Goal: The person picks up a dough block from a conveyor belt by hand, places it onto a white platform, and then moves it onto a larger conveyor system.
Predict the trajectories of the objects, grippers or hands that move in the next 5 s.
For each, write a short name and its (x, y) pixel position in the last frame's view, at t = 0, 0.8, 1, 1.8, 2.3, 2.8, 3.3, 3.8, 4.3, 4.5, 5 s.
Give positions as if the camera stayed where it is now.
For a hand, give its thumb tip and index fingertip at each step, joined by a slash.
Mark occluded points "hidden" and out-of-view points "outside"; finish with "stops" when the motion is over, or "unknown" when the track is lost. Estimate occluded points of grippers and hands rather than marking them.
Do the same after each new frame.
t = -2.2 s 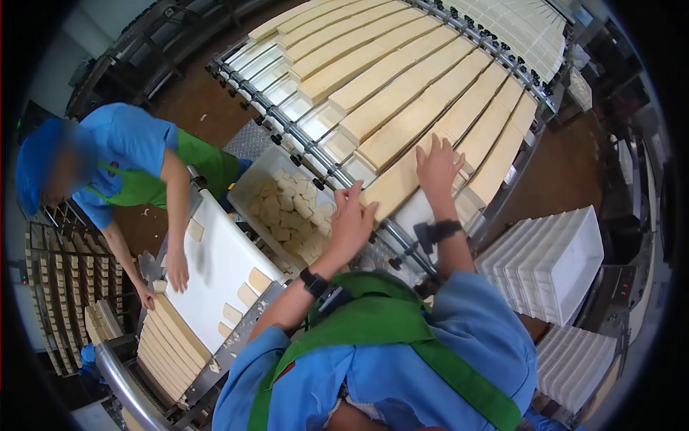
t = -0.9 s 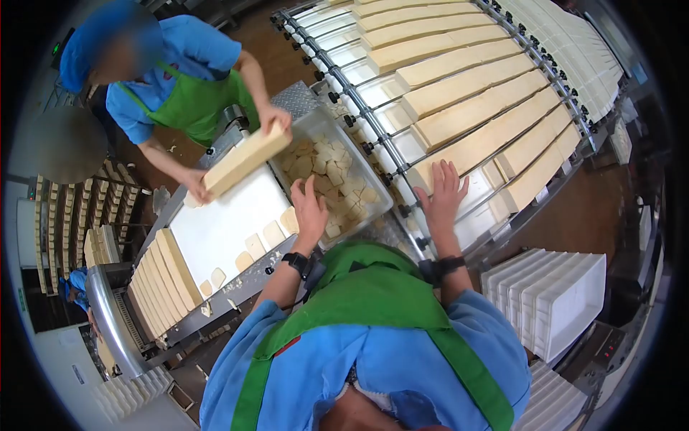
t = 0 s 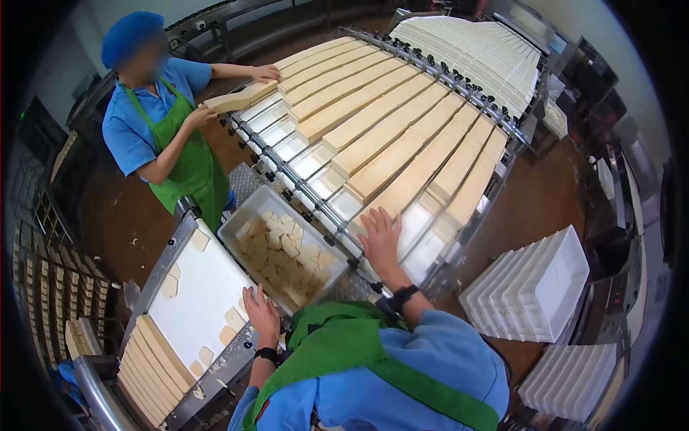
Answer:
long sliced dough block: (167, 350) (167, 350) (167, 350) (167, 350) (167, 350) (160, 345) (166, 340) (185, 314) (313, 249) (386, 242) (404, 238)
small dough slice: hidden (351, 223) (342, 197) hidden hidden hidden hidden hidden hidden hidden hidden
left hand: (268, 300)/(259, 285) (267, 299)/(259, 285) (268, 298)/(259, 285) (233, 308)/(217, 299) (197, 361)/(189, 374) (192, 364)/(180, 375) (192, 358)/(177, 367) (204, 345)/(182, 341) (290, 288)/(270, 261) (360, 288)/(348, 256) (382, 271)/(373, 245)
right hand: (361, 237)/(364, 217) (351, 227)/(358, 213) (341, 200)/(346, 189) (350, 196)/(360, 162) (243, 220)/(237, 196) (152, 315)/(144, 306) (157, 310)/(151, 296) (187, 287)/(190, 267) (368, 200)/(379, 193) (427, 194)/(431, 192) (417, 197)/(432, 193)

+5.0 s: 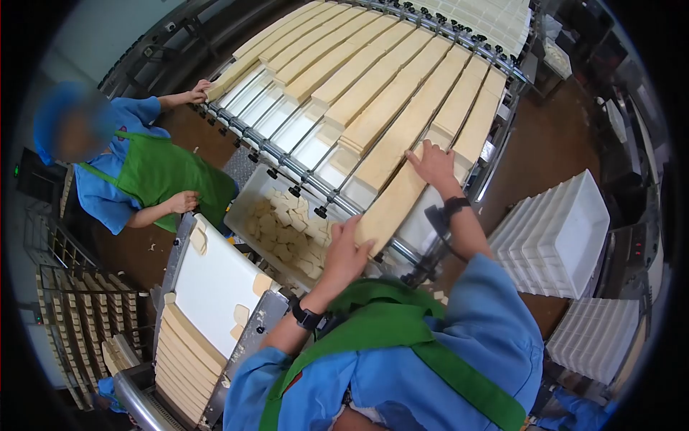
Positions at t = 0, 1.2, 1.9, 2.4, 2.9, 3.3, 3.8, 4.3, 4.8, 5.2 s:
long sliced dough block: (394, 203) (412, 169) hidden hidden hidden hidden hidden (402, 181) stops
long sliced dough block: (188, 345) (188, 345) (188, 345) (202, 326) (212, 322) (217, 299) (234, 291) (365, 219) (431, 214) (433, 212)
left hand: (372, 243)/(359, 216) (367, 227)/(368, 197) (235, 317)/(222, 314) (215, 358)/(208, 370) (214, 354)/(204, 366) (216, 346)/(199, 349) (223, 331)/(200, 326) (319, 280)/(298, 247) (411, 268)/(392, 235) (412, 250)/(387, 223)
right hand: (408, 154)/(426, 147) (380, 218)/(383, 184) (253, 274)/(235, 252) (179, 334)/(168, 329) (174, 323)/(165, 314) (181, 292)/(174, 277) (204, 276)/(204, 253) (404, 175)/(420, 165) (441, 166)/(456, 164) (448, 161)/(462, 146)

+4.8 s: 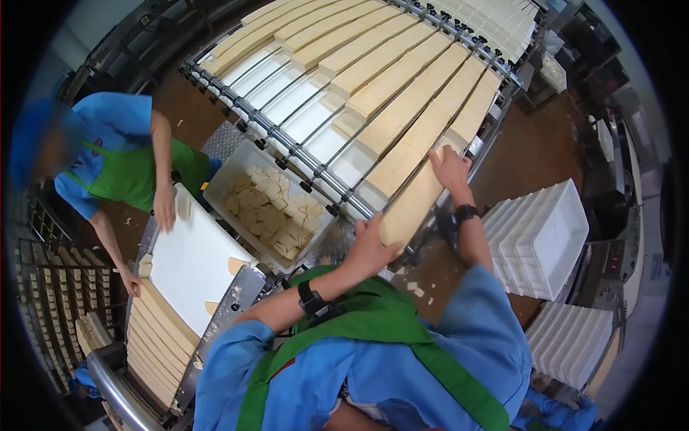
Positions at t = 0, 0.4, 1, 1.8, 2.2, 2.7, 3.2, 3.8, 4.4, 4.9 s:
long sliced dough block: (416, 198) (418, 196) (431, 171) hidden hidden hidden hidden hidden (458, 159) (458, 159)
long sliced dough block: (162, 322) (162, 322) (162, 322) (162, 322) (174, 301) (180, 301) (176, 302) (190, 275) (213, 199) (277, 102)
left hand: (396, 247)/(378, 212) (397, 229)/(374, 200) (395, 221)/(386, 184) (215, 271)/(197, 265) (189, 332)/(179, 346) (186, 331)/(176, 344) (187, 330)/(175, 342) (193, 316)/(172, 310) (202, 247)/(179, 232) (254, 134)/(236, 108)
right hand: (430, 152)/(445, 152) (438, 147)/(453, 134) (401, 218)/(409, 184) (394, 213)/(401, 174) (174, 271)/(163, 264) (146, 290)/(138, 281) (145, 293)/(138, 282) (170, 245)/(171, 219) (218, 159)/(225, 139) (296, 71)/(314, 65)

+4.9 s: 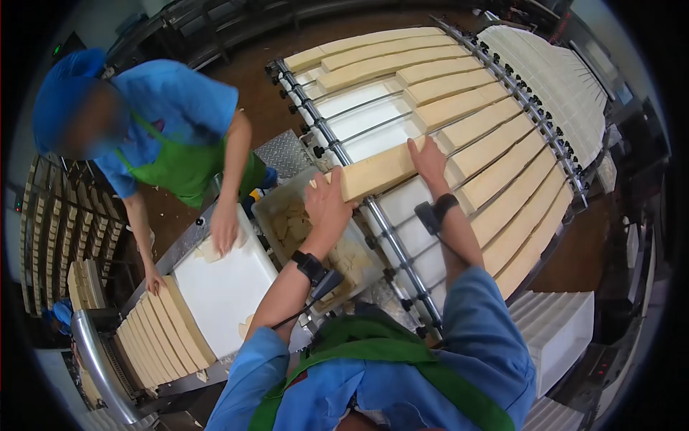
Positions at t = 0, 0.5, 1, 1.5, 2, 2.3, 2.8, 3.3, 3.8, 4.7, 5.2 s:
long sliced dough block: (380, 171) (396, 166) (396, 162) (406, 163) (410, 168) (413, 167) (413, 159) stops
long sliced dough block: hidden hidden hidden (168, 337) (168, 337) (168, 337) (168, 337) (168, 337) (171, 337) (201, 307) (227, 294)
left hand: (352, 206)/(340, 169) (374, 184)/(357, 154) (345, 181)/(340, 164) (313, 264)/(304, 246) (280, 299)/(270, 286) (281, 307)/(271, 294) (277, 314)/(268, 302) (210, 367)/(201, 372) (195, 358)/(182, 365) (209, 344)/(185, 333) (225, 326)/(202, 312)
right hand: (408, 141)/(425, 138) (412, 147)/(431, 134) (361, 185)/(364, 159) (353, 186)/(351, 173) (356, 184)/(350, 174) (356, 184)/(351, 178) (365, 180)/(353, 164) (212, 269)/(195, 254) (160, 312)/(150, 301) (205, 268)/(209, 251) (240, 263)/(253, 245)

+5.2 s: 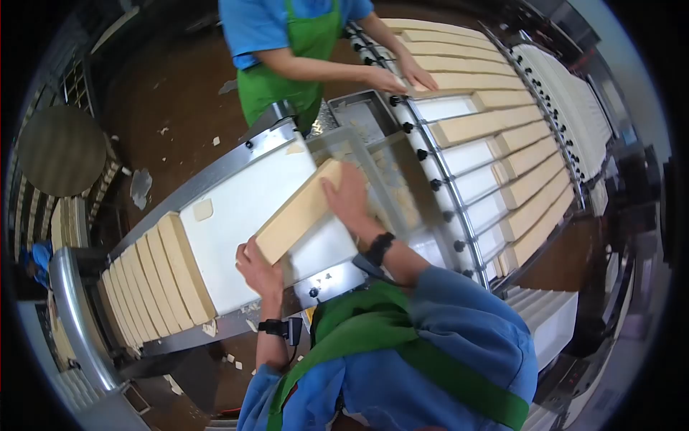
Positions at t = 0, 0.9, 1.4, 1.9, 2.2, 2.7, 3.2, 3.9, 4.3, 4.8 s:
long sliced dough block: (298, 213) (471, 154) (474, 153) (477, 152) (485, 151) hidden hidden hidden hidden (485, 152)
long sliced dough block: (170, 278) (170, 278) (170, 278) (170, 278) (170, 278) (170, 278) (196, 259) (215, 249) (251, 236) (368, 201)
left hand: (277, 256)/(253, 236) (466, 174)/(457, 142) (459, 160)/(448, 138) (431, 168)/(429, 150) (399, 193)/(390, 170) (253, 282)/(231, 284) (214, 302)/(194, 310) (223, 295)/(198, 297) (241, 287)/(214, 266) (318, 243)/(319, 213)
right hand: (323, 180)/(340, 163) (483, 136)/(493, 140) (478, 146)/(493, 135) (450, 161)/(455, 138) (449, 162)/(451, 138) (360, 162)/(357, 142) (181, 231)/(173, 216) (200, 219)/(198, 198) (252, 197)/(264, 176) (411, 169)/(429, 161)

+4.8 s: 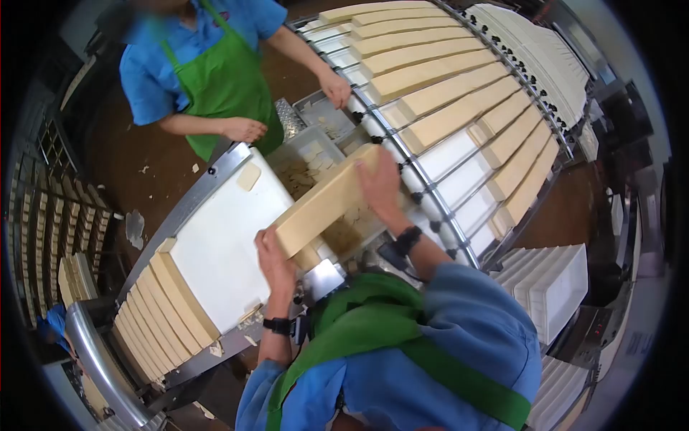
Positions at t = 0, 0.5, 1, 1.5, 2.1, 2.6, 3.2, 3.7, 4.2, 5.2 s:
long sliced dough block: (326, 201) (450, 156) (458, 149) (468, 143) hidden hidden hidden hidden (473, 143) (473, 143)
long sliced dough block: (184, 298) (184, 298) (184, 298) (184, 298) (184, 298) (205, 272) (219, 267) (254, 244) (380, 192) (472, 170)
left hand: (283, 254)/(275, 226) (430, 194)/(422, 154) (450, 180)/(431, 146) (433, 162)/(432, 137) (310, 225)/(289, 212) (225, 315)/(208, 330) (225, 311)/(204, 322) (243, 297)/(215, 289) (346, 236)/(335, 206) (448, 200)/(453, 172)
right hand: (358, 161)/(376, 147) (465, 125)/(474, 130) (465, 128)/(479, 125) (433, 167)/(440, 145) (412, 162)/(419, 135) (196, 255)/(183, 244) (175, 253)/(174, 237) (235, 219)/(240, 199) (435, 158)/(448, 150) (453, 200)/(461, 175)

